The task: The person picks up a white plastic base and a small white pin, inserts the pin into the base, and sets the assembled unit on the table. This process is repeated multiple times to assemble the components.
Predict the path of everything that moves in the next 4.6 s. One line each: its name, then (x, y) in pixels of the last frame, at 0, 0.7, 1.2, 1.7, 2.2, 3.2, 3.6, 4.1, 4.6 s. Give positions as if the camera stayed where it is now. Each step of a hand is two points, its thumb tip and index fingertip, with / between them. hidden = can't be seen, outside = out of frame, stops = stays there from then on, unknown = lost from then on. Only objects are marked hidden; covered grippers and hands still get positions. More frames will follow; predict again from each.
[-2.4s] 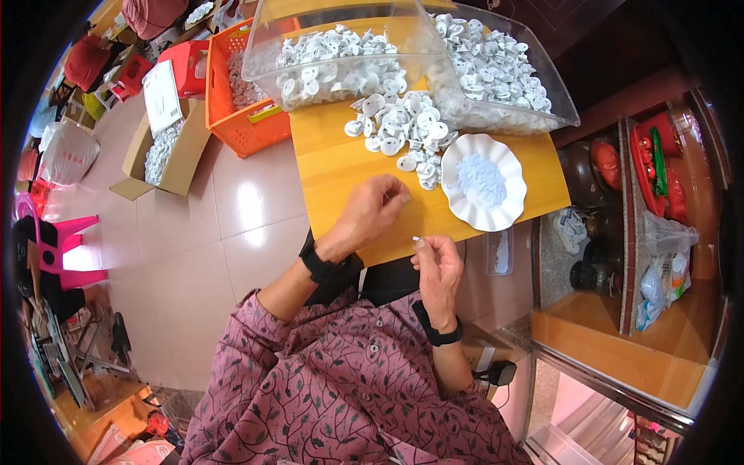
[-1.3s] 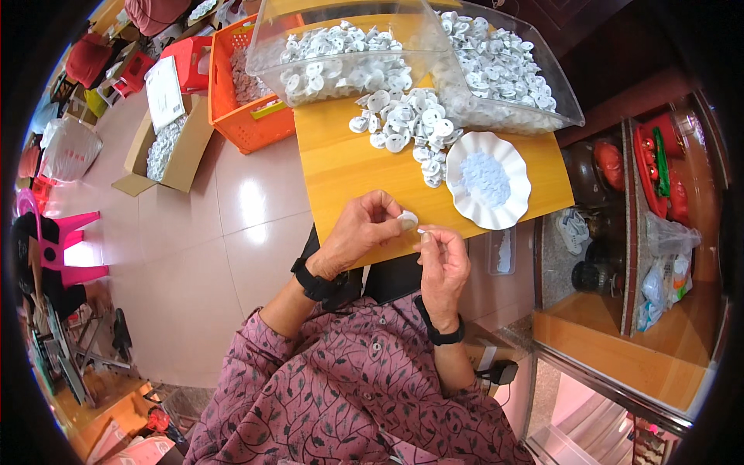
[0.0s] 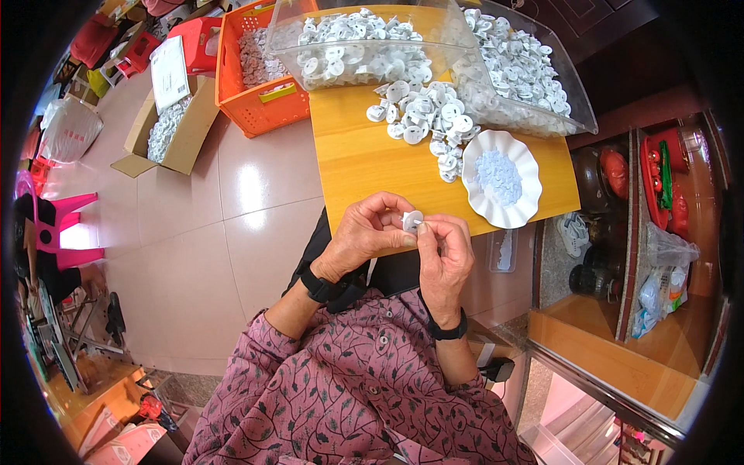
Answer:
left hand: (411, 240)/(411, 211) (410, 243)/(409, 215) (409, 246)/(408, 218) (408, 246)/(410, 219) (403, 243)/(406, 222) (402, 238)/(404, 218) (400, 235)/(401, 215) (403, 218)/(406, 201) (372, 28)/(354, 18)

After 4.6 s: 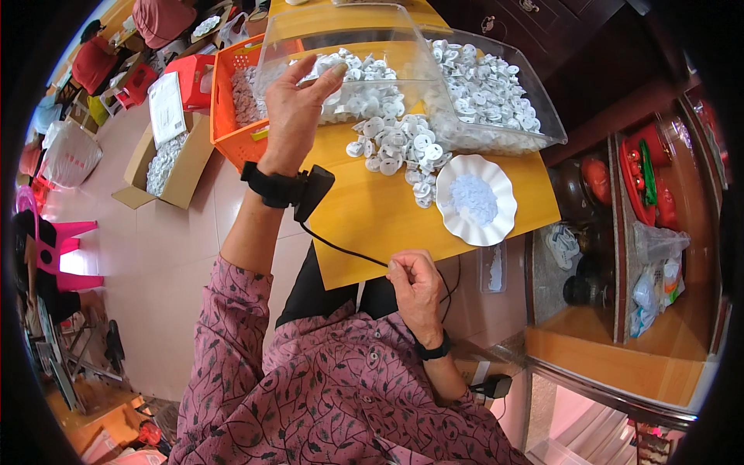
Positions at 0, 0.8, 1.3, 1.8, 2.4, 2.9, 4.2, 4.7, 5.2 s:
white round plastic base: hidden hidden (397, 210) (383, 239) (375, 235) stops
left hand: (343, 73)/(328, 63) (411, 202)/(414, 194) (396, 215)/(394, 205) (376, 237)/(384, 231) (363, 234)/(374, 223) (361, 235)/(373, 222) (367, 242)/(374, 224) (368, 246)/(374, 226) (370, 249)/(376, 229)
right hand: (394, 265)/(398, 262) (450, 235)/(459, 224) (437, 224)/(445, 210) (417, 237)/(418, 233) (408, 244)/(415, 232) (410, 239)/(408, 237) (387, 242)/(391, 239) stops

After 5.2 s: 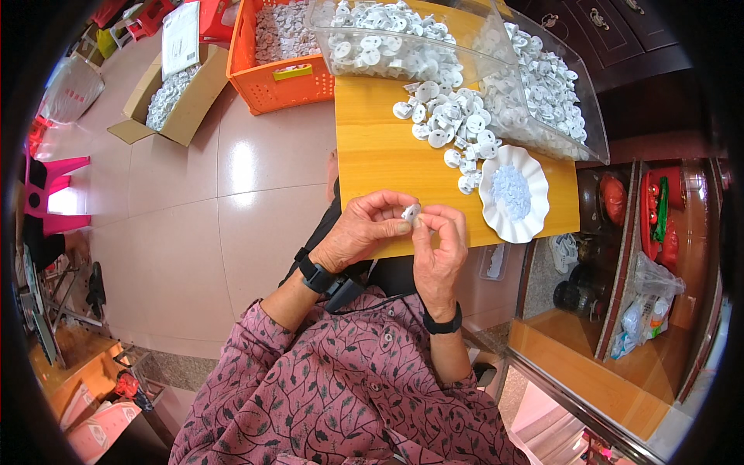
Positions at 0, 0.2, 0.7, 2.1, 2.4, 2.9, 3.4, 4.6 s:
white round plastic base: (437, 138) (437, 138) (437, 138) (437, 138) (437, 138) (448, 150) (460, 165) (435, 223)
left hand: (405, 224)/(413, 202) (404, 225)/(413, 204) (403, 218)/(412, 200) (405, 24)/(396, 18) (420, 120)/(417, 115) (434, 142)/(430, 134) (451, 161)/(445, 162) (423, 227)/(424, 222)
right hand: (420, 222)/(427, 219) (419, 222)/(424, 219) (420, 222)/(424, 219) (438, 245)/(443, 235) (427, 248)/(436, 232) (417, 259)/(425, 245) (425, 256)/(428, 250) (442, 232)/(441, 229)

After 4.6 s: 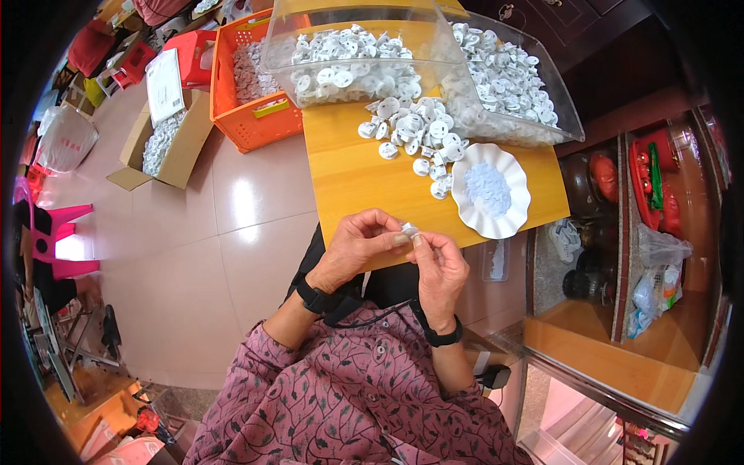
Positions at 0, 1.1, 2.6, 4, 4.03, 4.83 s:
white round plastic base: (409, 231) (404, 236) (399, 240) (391, 241) stops
left hand: (400, 237)/(401, 232) (401, 253)/(400, 224) (400, 257)/(397, 232) (394, 257)/(392, 233) stops
right hand: (419, 239)/(419, 236) (415, 241)/(418, 237) (410, 245)/(416, 242) (406, 245)/(410, 241) (406, 245)/(410, 242) (404, 240)/(404, 240)

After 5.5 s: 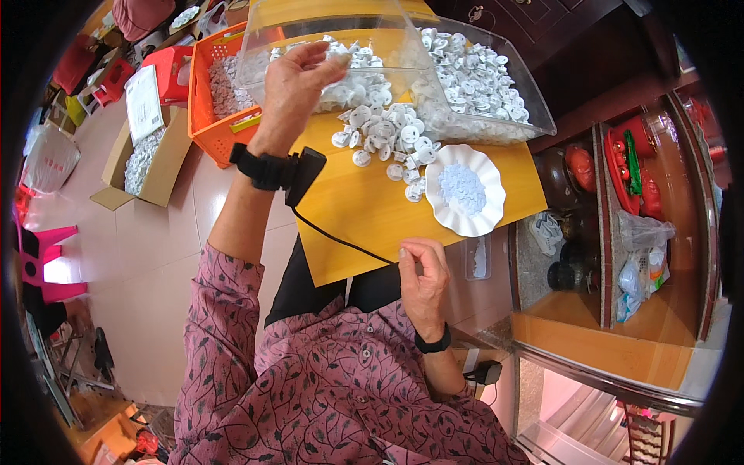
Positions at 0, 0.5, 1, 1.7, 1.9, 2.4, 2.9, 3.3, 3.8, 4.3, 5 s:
white round plastic base: (413, 193) (413, 193) (413, 193) (413, 193) (413, 193) (413, 193) (413, 193) (413, 193) (413, 193) (405, 210) (396, 223)
left hand: (342, 60)/(333, 52) (326, 55)/(298, 53) (346, 74)/(354, 58) (369, 51)/(370, 52) (367, 147)/(368, 144) (378, 232)/(377, 229) (383, 231)/(382, 229) (384, 230)/(383, 228) (408, 203)/(414, 186) (407, 213)/(402, 202) (381, 217)/(396, 211)
right hand: (405, 252)/(408, 247) (433, 244)/(436, 241) (433, 249)/(435, 245) (452, 225)/(459, 217) (435, 222)/(450, 209) (437, 227)/(444, 217) (429, 239)/(431, 238) (420, 240)/(416, 240) (421, 243)/(421, 238) (421, 243)/(422, 238) (416, 239)/(419, 227)

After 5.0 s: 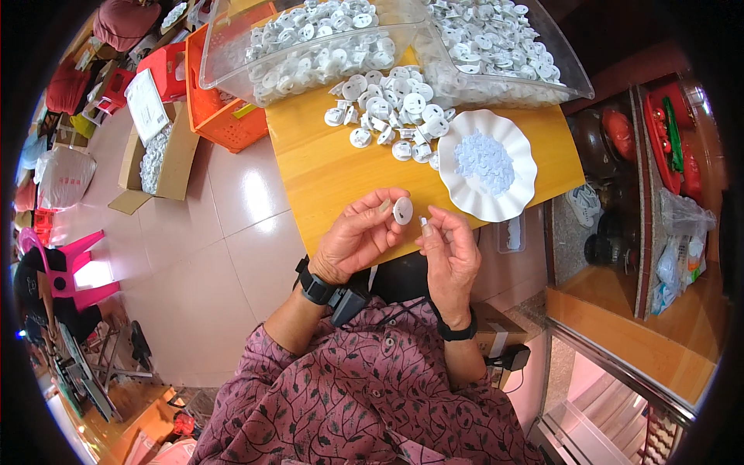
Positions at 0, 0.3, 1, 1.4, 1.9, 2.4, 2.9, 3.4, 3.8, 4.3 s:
white round plastic base: (402, 210) (400, 217) (404, 224) (405, 224) (401, 222) (403, 222) stops
small white pin: (423, 221) (409, 225) (409, 233) (419, 226) (420, 225) (411, 229) hidden hidden hidden hidden
left hand: (383, 205)/(402, 195) (381, 208)/(400, 202) (390, 227)/(399, 212) (391, 230)/(401, 211) (388, 224)/(399, 208) (390, 229)/(398, 210) (393, 235)/(398, 213) (398, 240)/(401, 215) (395, 235)/(403, 211) (399, 238)/(408, 216)

